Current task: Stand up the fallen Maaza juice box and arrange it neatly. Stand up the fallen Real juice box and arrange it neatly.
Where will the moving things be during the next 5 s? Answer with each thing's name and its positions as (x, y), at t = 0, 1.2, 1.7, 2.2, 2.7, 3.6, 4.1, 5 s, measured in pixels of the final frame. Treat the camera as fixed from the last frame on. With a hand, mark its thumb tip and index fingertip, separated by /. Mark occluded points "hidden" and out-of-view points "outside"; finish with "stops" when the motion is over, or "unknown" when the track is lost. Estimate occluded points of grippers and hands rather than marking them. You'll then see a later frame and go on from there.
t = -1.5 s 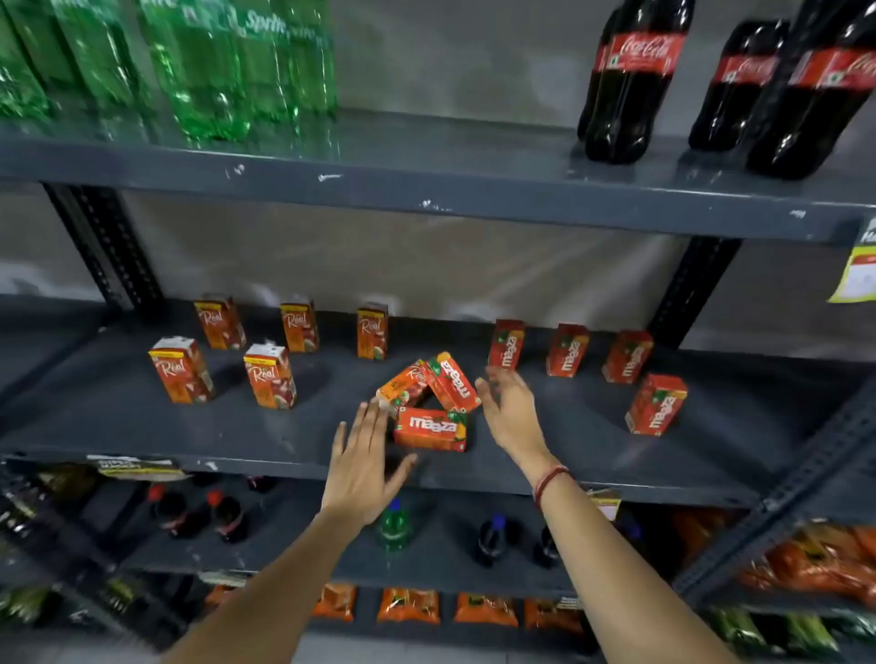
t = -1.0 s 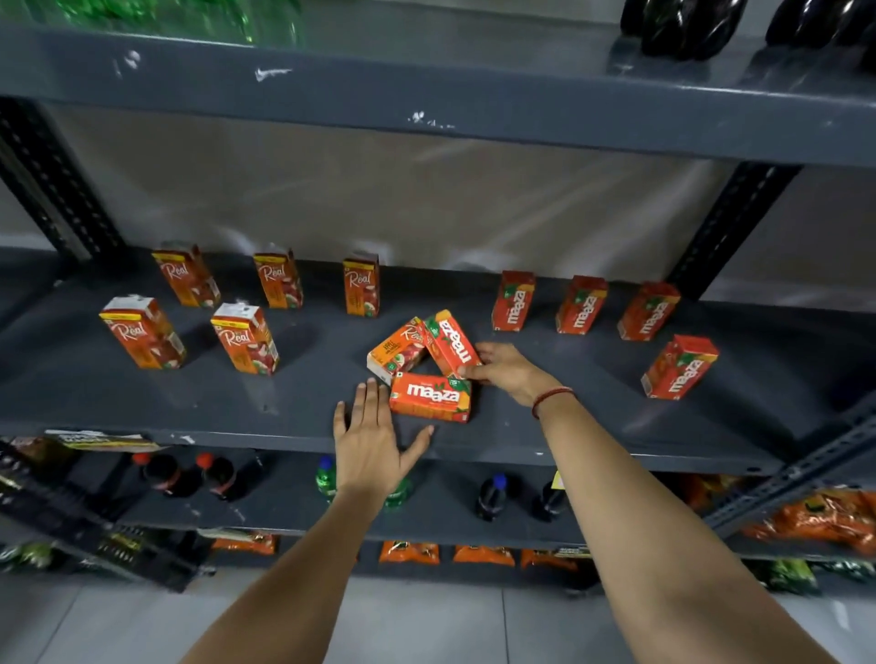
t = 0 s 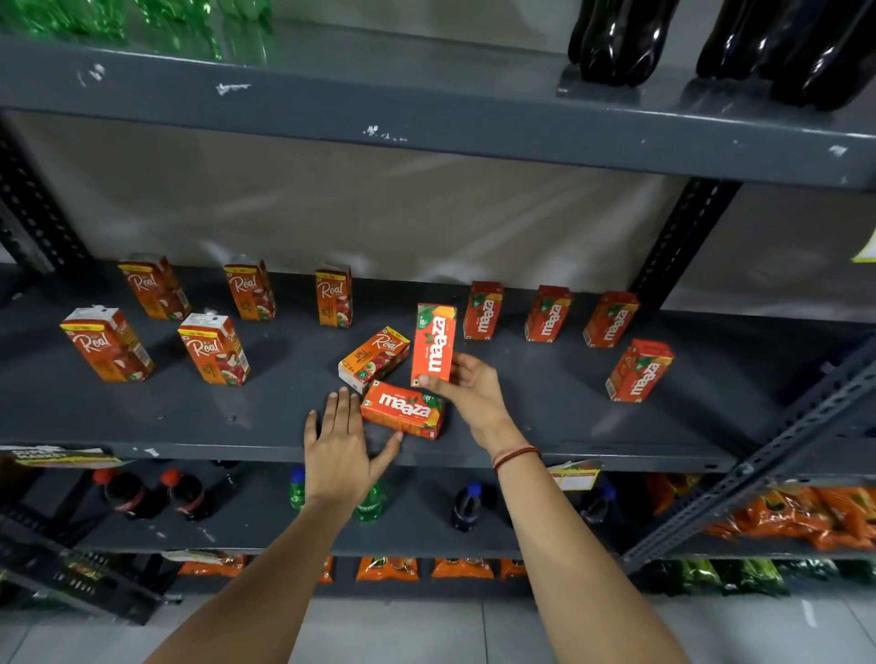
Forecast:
red Maaza juice box: (434, 345) (563, 368) stops
red Maaza juice box: (402, 409) (402, 409) (402, 409) (402, 409) (402, 408) (429, 393) (429, 379) (424, 365)
left hand: (398, 428)/(350, 401) (398, 430)/(350, 411) (399, 429)/(350, 413) (400, 428)/(350, 405) (398, 431)/(350, 403) (396, 429)/(351, 403) (395, 430)/(351, 404) (386, 432)/(361, 422)
right hand: (417, 381)/(434, 361) (544, 399)/(566, 378) (536, 385)/(577, 385) (539, 391)/(575, 385) (424, 434)/(431, 394) (451, 405)/(455, 369) (446, 376)/(448, 365) (442, 339)/(433, 336)

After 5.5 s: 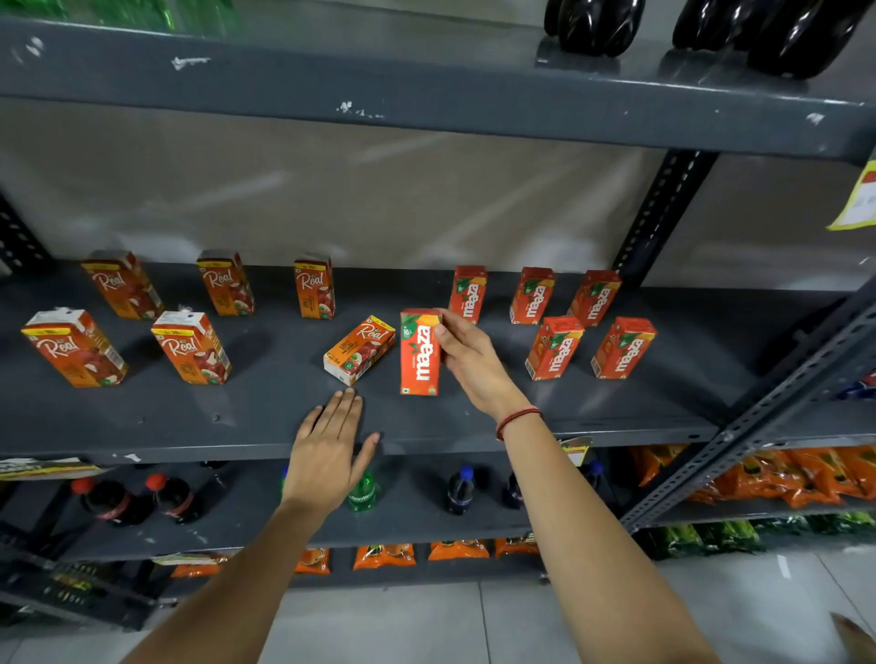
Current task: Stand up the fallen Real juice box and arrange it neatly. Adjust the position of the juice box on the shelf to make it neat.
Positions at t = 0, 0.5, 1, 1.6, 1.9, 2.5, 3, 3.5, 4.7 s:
red Maaza juice box: (420, 352) (484, 342) stops
orange Real juice box: (360, 349) (360, 349) (360, 349) (360, 349) (360, 345) (332, 342) (319, 349) (308, 339) (298, 348)
left hand: (374, 424)/(353, 412) (374, 425)/(353, 414) (375, 423)/(353, 413) (335, 421)/(311, 405) (309, 425)/(286, 404) (308, 430)/(287, 408) (309, 432)/(287, 403) (301, 446)/(269, 398) (300, 444)/(269, 402)
right hand: (435, 329)/(432, 315) (500, 333)/(502, 314) (501, 342)/(500, 320) (361, 350)/(368, 369) (325, 342)/(375, 350) (309, 367)/(334, 354) (298, 379)/(330, 350) (289, 368)/(321, 335) (295, 388)/(317, 350)

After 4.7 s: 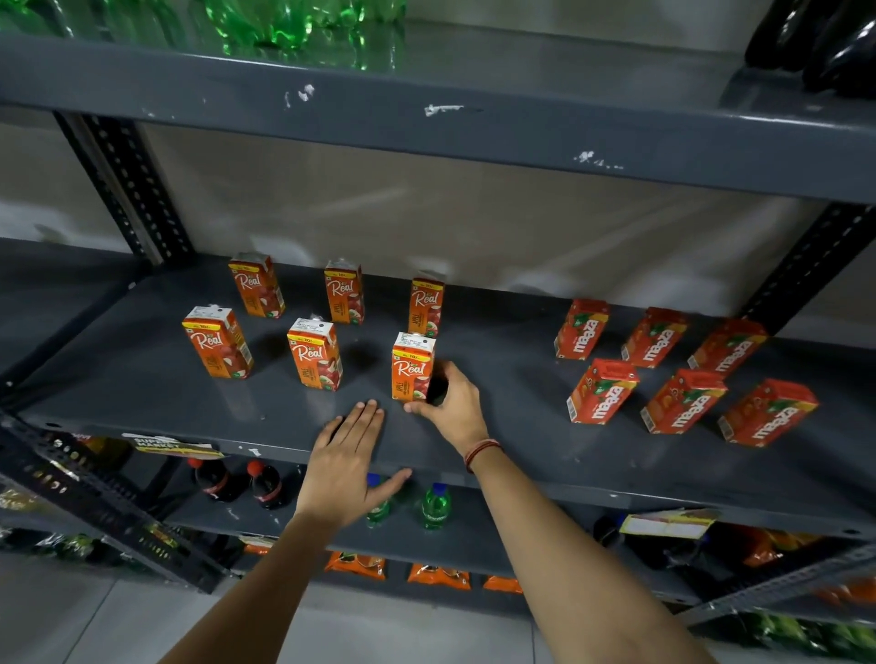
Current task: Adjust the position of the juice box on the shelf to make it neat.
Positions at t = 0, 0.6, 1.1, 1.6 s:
left hand: (407, 466)/(377, 416) (601, 437)/(558, 404) (611, 427)/(571, 413) (610, 425)/(570, 410)
right hand: (403, 406)/(426, 370) (654, 436)/(702, 430) (644, 420)/(672, 419) (643, 424)/(673, 421)

